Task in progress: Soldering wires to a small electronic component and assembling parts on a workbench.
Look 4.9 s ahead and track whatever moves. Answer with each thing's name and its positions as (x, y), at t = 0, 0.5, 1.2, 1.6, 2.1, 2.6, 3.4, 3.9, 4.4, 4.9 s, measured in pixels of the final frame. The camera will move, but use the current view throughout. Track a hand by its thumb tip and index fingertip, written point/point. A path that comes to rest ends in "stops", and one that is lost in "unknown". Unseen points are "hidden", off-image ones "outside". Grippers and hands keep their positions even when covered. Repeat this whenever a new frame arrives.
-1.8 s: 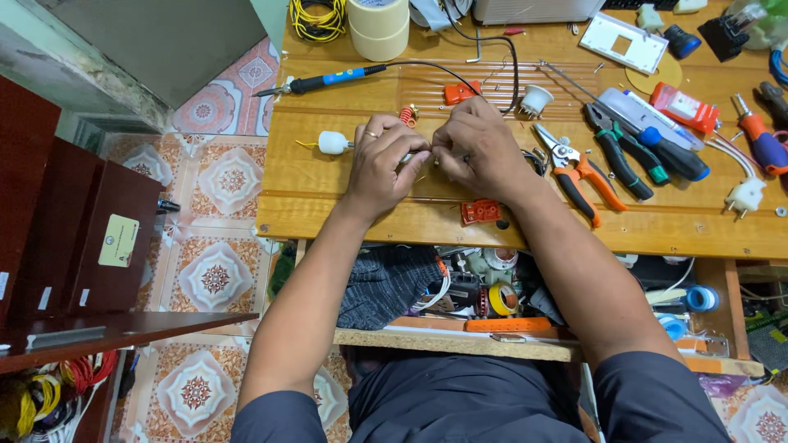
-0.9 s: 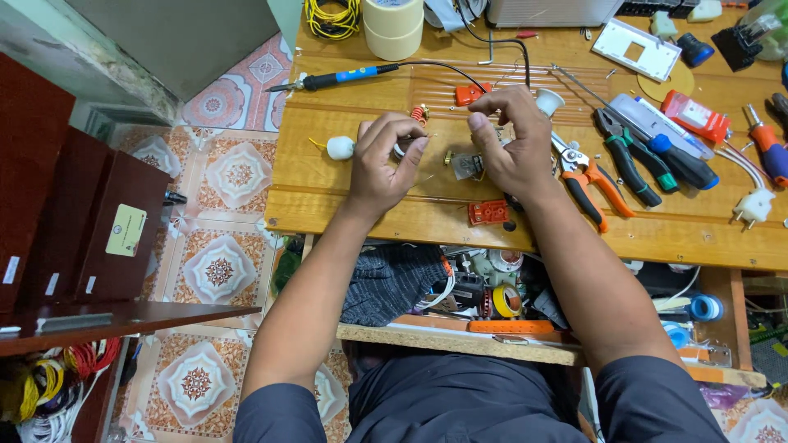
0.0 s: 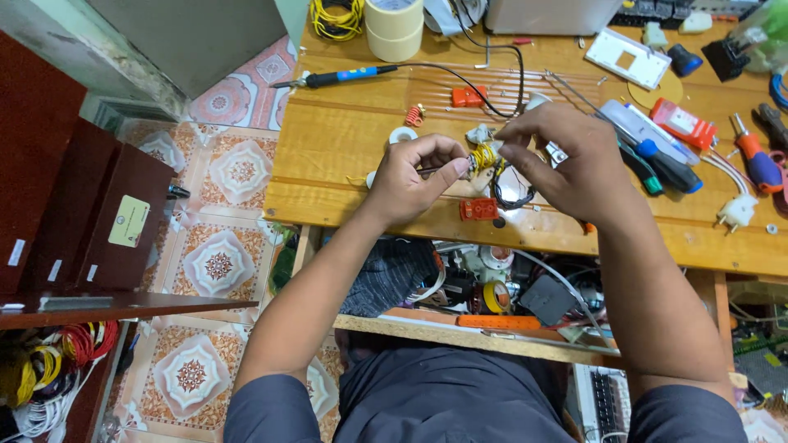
white plastic probe with metal stem and wires: (371, 180) (402, 179) (415, 182) (413, 181) (412, 180) (413, 180) (405, 189) (405, 189) (402, 192) (397, 190)
left hand: (468, 164)/(468, 162) (491, 190)/(497, 188) (494, 213)/(495, 213) (497, 214)/(496, 211) (495, 212)/(494, 211) (491, 210)/(496, 205) (494, 207)/(496, 201) (494, 210)/(498, 202) (493, 208)/(499, 201) (479, 203)/(482, 202)
right hand: (498, 148)/(498, 139) (505, 185)/(502, 178) (501, 211)/(499, 211) (502, 210)/(500, 206) (506, 213)/(504, 204) (504, 212)/(506, 209) (501, 210)/(505, 208) (501, 208)/(504, 206) (502, 205)/(505, 203) (507, 198)/(510, 196)

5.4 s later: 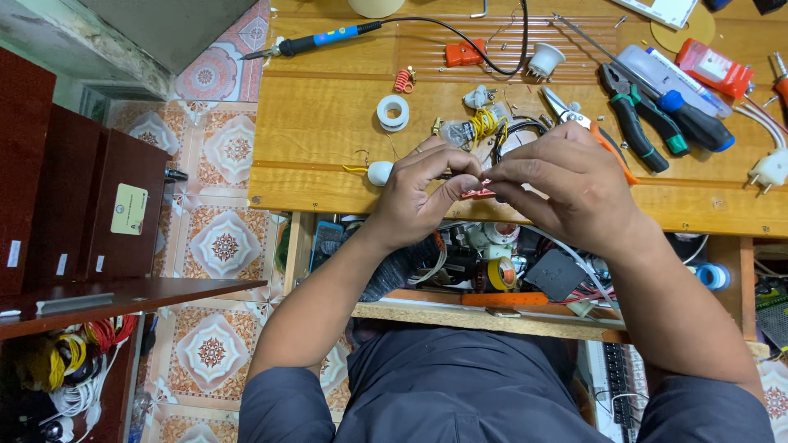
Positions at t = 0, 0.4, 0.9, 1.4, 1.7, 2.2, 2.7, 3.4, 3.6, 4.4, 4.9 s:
white plastic probe with metal stem and wires: (382, 174) (381, 172) (383, 165) (381, 166) (372, 159) (364, 158) (354, 161) (355, 164) (355, 165) (360, 172) (358, 157)
left hand: (475, 179)/(479, 175) (478, 182)/(480, 177) (478, 182)/(485, 185) (475, 179)/(479, 182) (465, 164)/(473, 159) (468, 163)/(474, 154) (465, 167)/(472, 156) (466, 167)/(468, 154) (467, 168)/(470, 153) (472, 179)/(481, 165) (471, 175)/(478, 162)
right hand: (490, 189)/(491, 171) (492, 190)/(488, 174) (486, 183)/(483, 176) (484, 182)/(493, 172) (494, 164)/(498, 141) (503, 150)/(504, 142) (490, 172)/(495, 171) (485, 171)/(483, 169) (486, 172)/(483, 170) (489, 172)/(487, 169) (480, 175)/(482, 172)

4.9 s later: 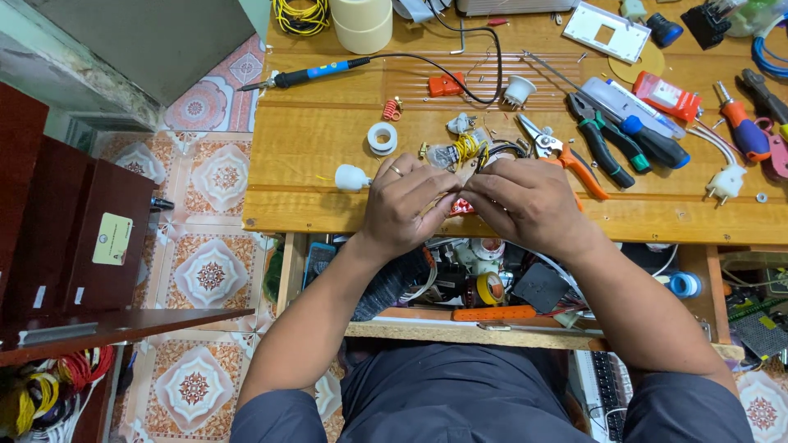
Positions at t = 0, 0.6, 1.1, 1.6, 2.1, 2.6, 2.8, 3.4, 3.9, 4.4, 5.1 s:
left hand: (457, 192)/(463, 181) (454, 194)/(456, 185) (456, 200)/(457, 194) (456, 200)/(456, 198) (459, 205)/(458, 200) (456, 204)/(457, 197) (455, 206)/(458, 201) stops
right hand: (466, 192)/(468, 189) (476, 180)/(477, 165) (469, 194)/(463, 191) (471, 194)/(461, 195) (469, 203)/(459, 197) (469, 205)/(461, 198) (470, 204)/(462, 204) (466, 209)/(463, 204) stops

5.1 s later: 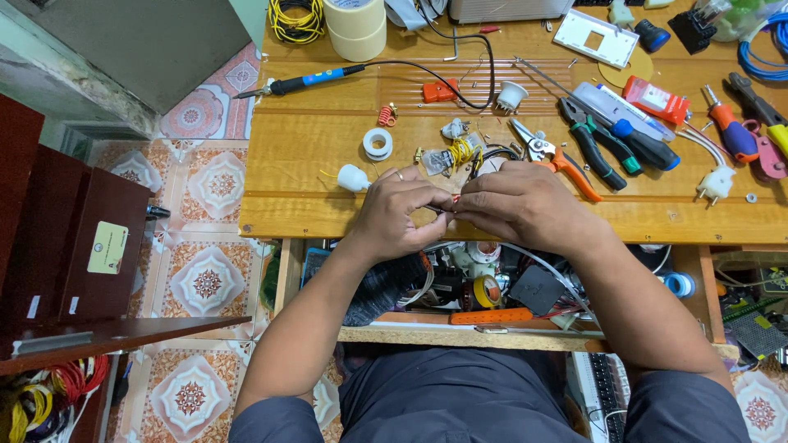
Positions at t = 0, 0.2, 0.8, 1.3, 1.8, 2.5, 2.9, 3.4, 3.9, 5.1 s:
white plastic probe with metal stem and wires: (353, 178) (353, 178) (354, 180) (356, 182) (351, 181) (339, 180) (342, 179) (340, 173) (300, 154) (300, 151)
left hand: (451, 214)/(450, 211) (451, 214)/(450, 210) (450, 213)/(451, 208) (452, 213)/(453, 209) (447, 204)/(450, 197) (444, 193)/(446, 184) (446, 196)/(448, 189) (437, 183)/(438, 176) (380, 134)/(381, 126) (379, 143)/(383, 131)
right hand: (460, 214)/(455, 209) (459, 215)/(456, 208) (458, 210)/(461, 205) (460, 209)/(463, 205) (458, 204)/(454, 195) (461, 194)/(459, 186) (461, 197)/(458, 190) (463, 187)/(462, 167) (467, 181)/(464, 168) (463, 172)/(461, 163)

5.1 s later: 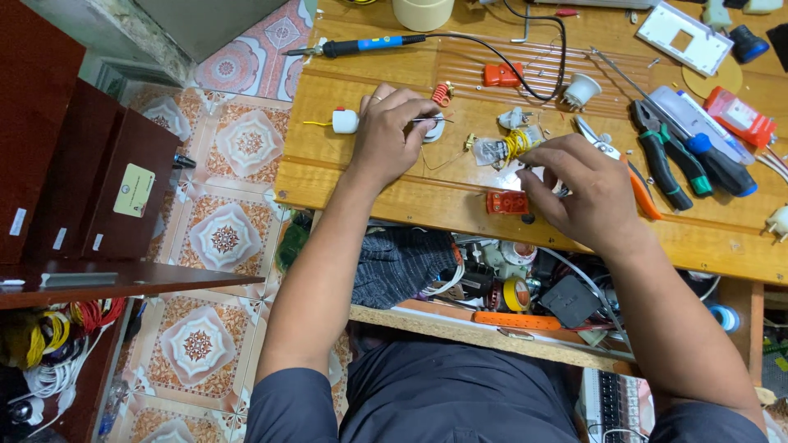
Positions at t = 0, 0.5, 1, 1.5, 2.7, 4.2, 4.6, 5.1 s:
blue and black soldering iron: (358, 46) (358, 46) (358, 46) (358, 46) (358, 46) (377, 31) outside (664, 84)
left hand: (430, 124)/(437, 112) (431, 121)/(434, 110) (430, 116)/(435, 104) (432, 117)/(435, 106) (432, 117)/(435, 106) (443, 172)/(440, 149) (445, 177)/(449, 158) (441, 162)/(440, 165)
right hand: (522, 169)/(522, 159) (462, 135)/(468, 121) (443, 124)/(460, 116) (447, 119)/(458, 116) (453, 118)/(459, 120) (426, 19)/(432, 19) outside (743, 16)/(774, 29)

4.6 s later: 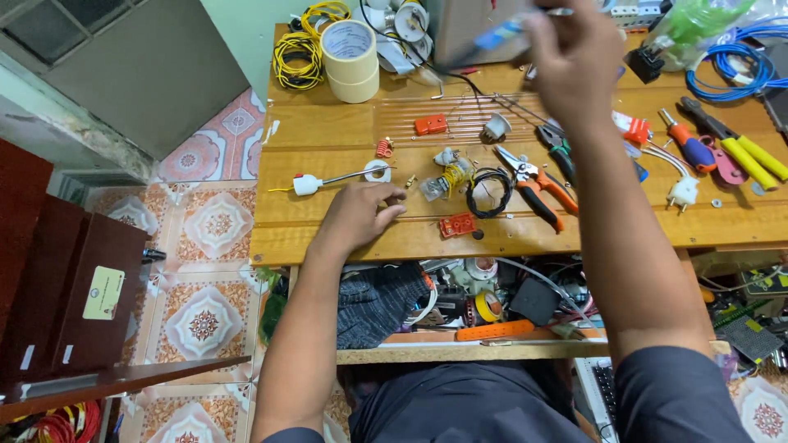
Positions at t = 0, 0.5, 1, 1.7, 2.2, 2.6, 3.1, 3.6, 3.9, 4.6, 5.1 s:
blue and black soldering iron: (486, 43) (543, 105) (525, 110) (507, 98) (502, 104) (498, 107) (486, 114) (481, 118) stops
left hand: (403, 210)/(404, 195) (397, 198)/(397, 202) (397, 196)/(395, 199) (394, 189)/(392, 190) (393, 177)/(388, 185) (386, 180)/(384, 185) (385, 181)/(383, 187) (383, 182)/(381, 187) stops
right hand: (528, 15)/(527, 7) (579, 53)/(606, 57) (562, 65)/(544, 79) (528, 82)/(533, 78) (506, 97)/(515, 91) (500, 99)/(507, 96) (492, 106)/(500, 100) (488, 110)/(496, 105) (488, 111)/(496, 105) (482, 116)/(492, 112) (483, 115)/(491, 107)

